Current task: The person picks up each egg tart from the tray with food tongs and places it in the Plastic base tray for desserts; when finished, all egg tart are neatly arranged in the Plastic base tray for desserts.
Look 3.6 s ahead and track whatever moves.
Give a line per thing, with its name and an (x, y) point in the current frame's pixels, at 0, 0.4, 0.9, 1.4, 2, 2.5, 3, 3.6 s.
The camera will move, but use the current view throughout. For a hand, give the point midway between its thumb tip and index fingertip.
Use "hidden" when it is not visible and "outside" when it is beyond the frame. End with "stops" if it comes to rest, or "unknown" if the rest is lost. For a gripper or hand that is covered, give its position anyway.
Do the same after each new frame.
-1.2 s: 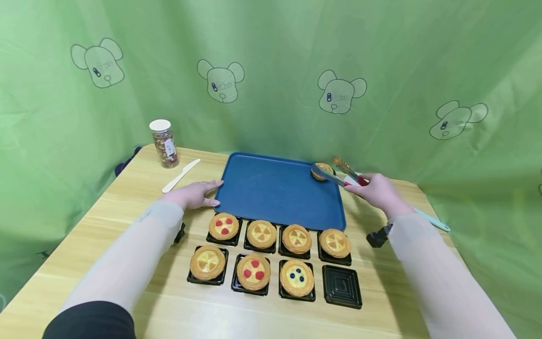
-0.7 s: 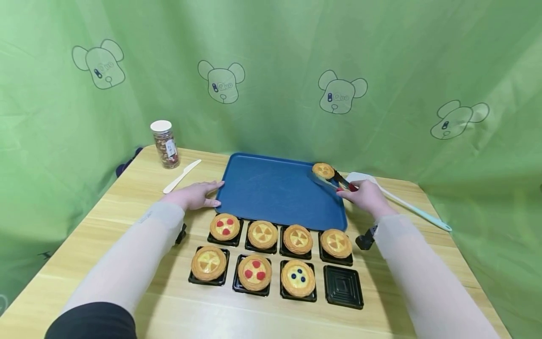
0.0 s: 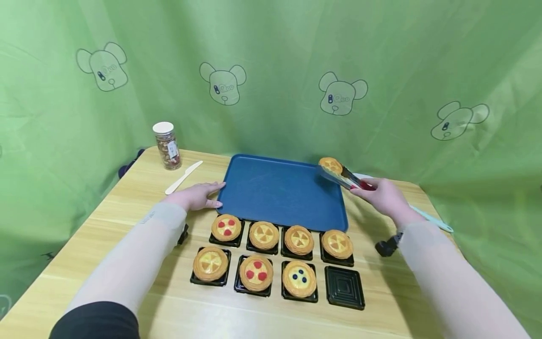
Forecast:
metal food tongs with red handles: (350, 180) (372, 188) (398, 245) (392, 305) (386, 309) (400, 305) (418, 213) (391, 221)
egg tart with yellow fruit pieces: (330, 167) (345, 169) (360, 220) (353, 275) (346, 282) stops
right hand: (365, 186) (394, 194) (423, 251) (417, 311) (408, 316) (426, 308) (444, 230) (412, 232)

